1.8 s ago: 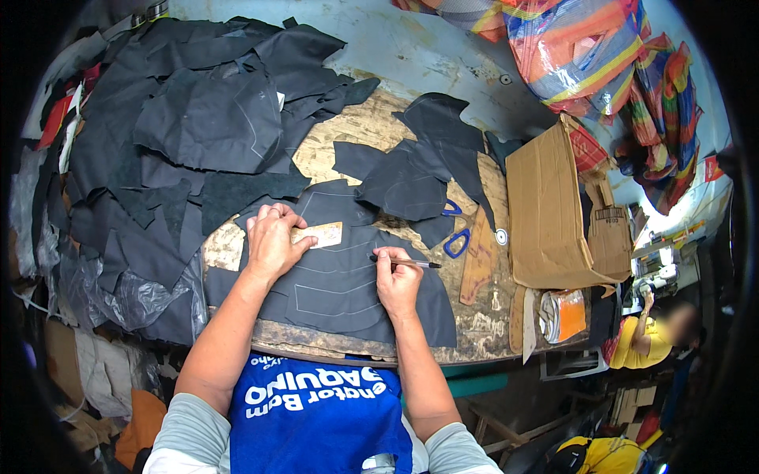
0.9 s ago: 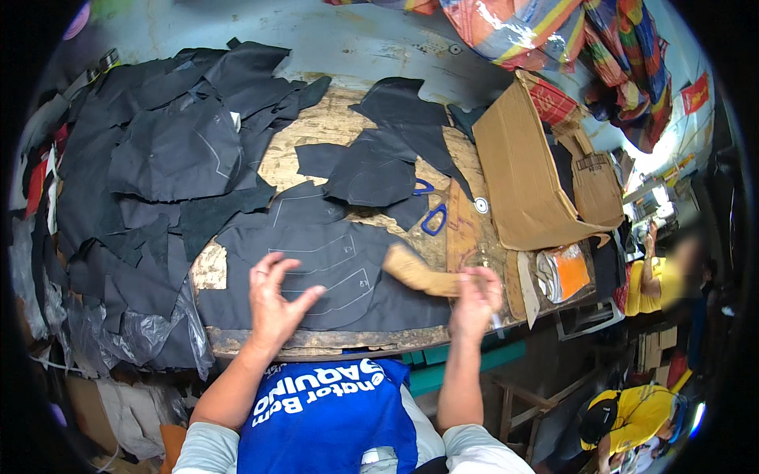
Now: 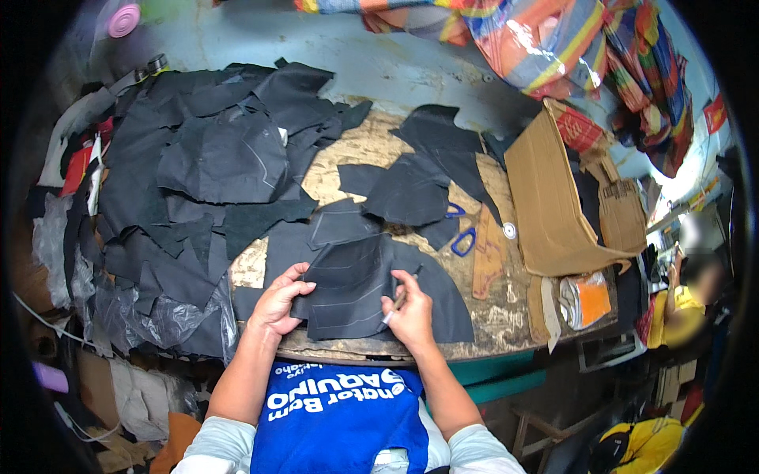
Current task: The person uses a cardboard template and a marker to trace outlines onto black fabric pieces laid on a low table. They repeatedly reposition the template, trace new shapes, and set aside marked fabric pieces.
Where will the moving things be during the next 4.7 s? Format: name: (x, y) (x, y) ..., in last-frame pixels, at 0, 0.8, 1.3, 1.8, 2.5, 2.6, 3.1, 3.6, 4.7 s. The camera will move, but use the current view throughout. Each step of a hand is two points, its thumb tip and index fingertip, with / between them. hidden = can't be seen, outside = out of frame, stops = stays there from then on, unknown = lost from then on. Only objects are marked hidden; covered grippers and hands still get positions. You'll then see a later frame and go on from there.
marker pen: (390, 315) (470, 305) (478, 317) (450, 308) (396, 282) (395, 282) (395, 280) (412, 276) (408, 277)
black fabric piece with two traced outlines: (346, 288) (364, 260) (360, 273) (353, 293) (344, 297) stops
left hand: (310, 285)/(313, 262) (291, 262)/(267, 211) (273, 274)/(242, 215) (310, 285)/(309, 265) (313, 292)/(311, 265) unknown
right hand: (382, 302)/(393, 277) (446, 278)/(458, 266) (451, 286)/(464, 277) (433, 294)/(424, 286) (369, 281)/(371, 288) (367, 282)/(370, 288) (367, 282)/(371, 288) (390, 268)/(385, 270) (383, 273)/(379, 272)

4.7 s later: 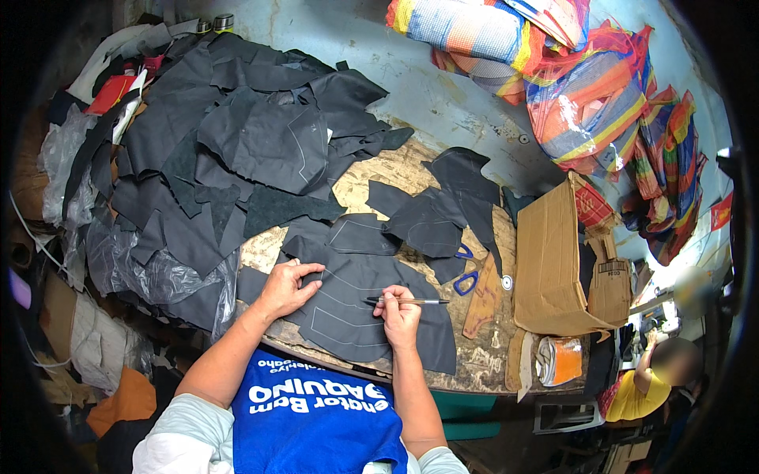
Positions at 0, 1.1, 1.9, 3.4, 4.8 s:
marker pen: (409, 301) (400, 301) (395, 301) (402, 323) hidden
black fabric piece with two traced outlines: (344, 308) (344, 308) (344, 308) (353, 294) (620, 220)
left hand: (319, 286)/(321, 268) (313, 285)/(316, 269) (312, 284)/(314, 267) (295, 286)/(305, 294) (310, 285)/(315, 272)
right hand: (387, 292)/(383, 290) (377, 293)/(373, 291) (373, 292)/(369, 292) (382, 301)/(392, 289) (667, 231)/(671, 239)

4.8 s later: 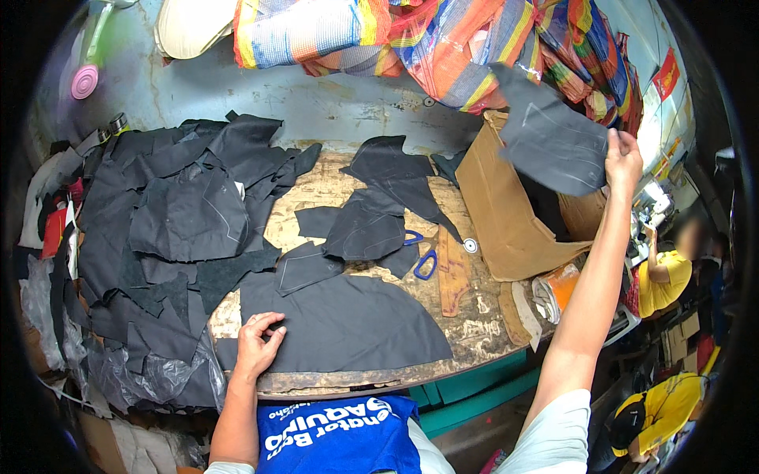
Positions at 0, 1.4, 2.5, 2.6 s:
marker pen: hidden (357, 379) (363, 403) (363, 405)
smaller marked black fabric piece: (365, 225) (323, 303) (339, 314) (340, 317)
left hand: (282, 331)/(281, 318) (241, 304)/(297, 288) (294, 313)/(301, 302) (294, 312)/(300, 304)
right hand: (610, 125)/(619, 130) (323, 387)/(320, 366) outside (333, 438)/(310, 430)

